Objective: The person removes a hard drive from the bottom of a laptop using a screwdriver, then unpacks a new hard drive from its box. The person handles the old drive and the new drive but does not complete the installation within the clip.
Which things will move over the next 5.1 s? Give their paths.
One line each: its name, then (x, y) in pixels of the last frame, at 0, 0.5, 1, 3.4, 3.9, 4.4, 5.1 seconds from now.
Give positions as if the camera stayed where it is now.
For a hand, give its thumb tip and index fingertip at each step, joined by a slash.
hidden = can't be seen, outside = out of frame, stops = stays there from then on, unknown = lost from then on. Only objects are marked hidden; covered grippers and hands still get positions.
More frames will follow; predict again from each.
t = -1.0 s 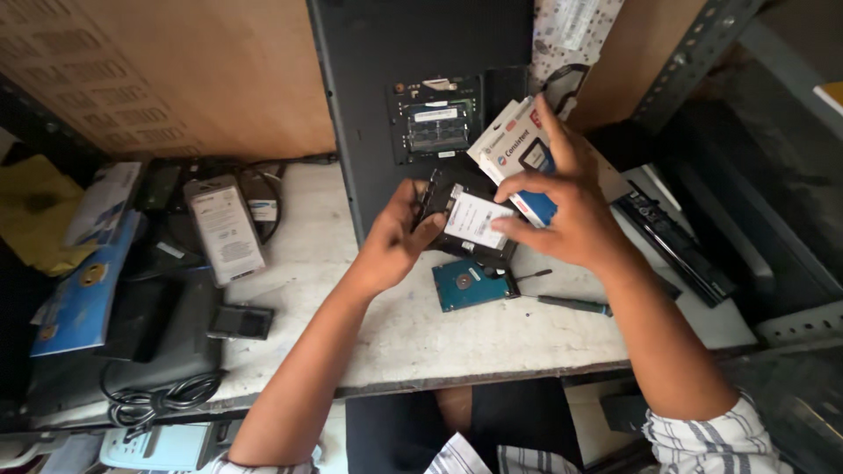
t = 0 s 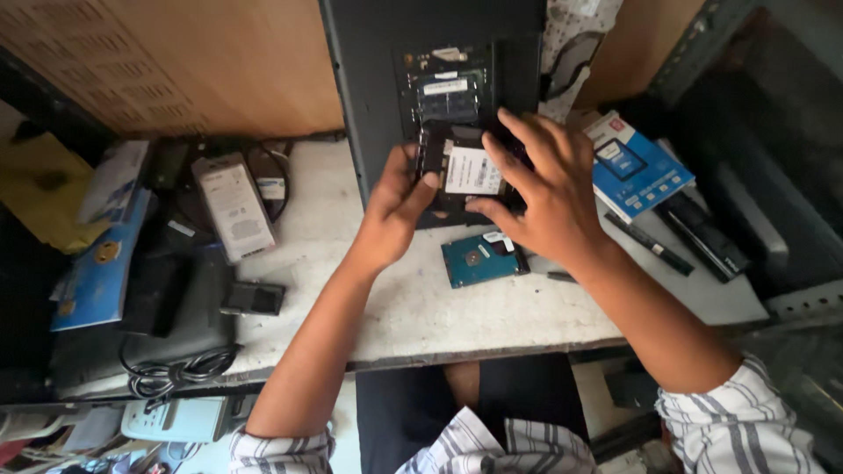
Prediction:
black SSD with white label: (470, 171) (481, 189) (494, 176) (425, 153) (431, 153) (437, 158) (495, 215)
dark plastic packaging tray: (432, 161) (450, 157) (484, 240) hidden hidden hidden hidden
left hand: (434, 176)/(435, 158) (436, 174)/(434, 157) (466, 197)/(466, 175) (408, 157)/(414, 145) (414, 158)/(419, 142) (420, 162)/(423, 152) (476, 222)/(470, 215)
right hand: (469, 210)/(486, 142) (473, 203)/(495, 181) (499, 181)/(497, 151) unknown

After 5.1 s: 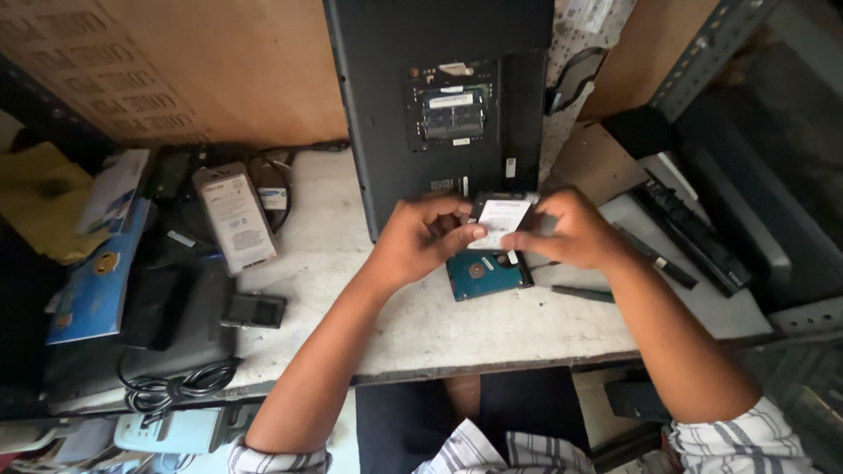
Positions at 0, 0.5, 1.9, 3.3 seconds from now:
black SSD with white label: (501, 222) (500, 220) (453, 243) (481, 229)
hard drive with teal circuit board: (487, 273) (487, 273) (532, 289) (547, 300)
left hand: (483, 231)/(475, 223) (465, 219)/(471, 180) (427, 246)/(422, 228) (487, 255)/(479, 233)
right hand: (509, 240)/(506, 220) (524, 209)/(512, 200) (538, 279)/(526, 250) (524, 220)/(550, 217)

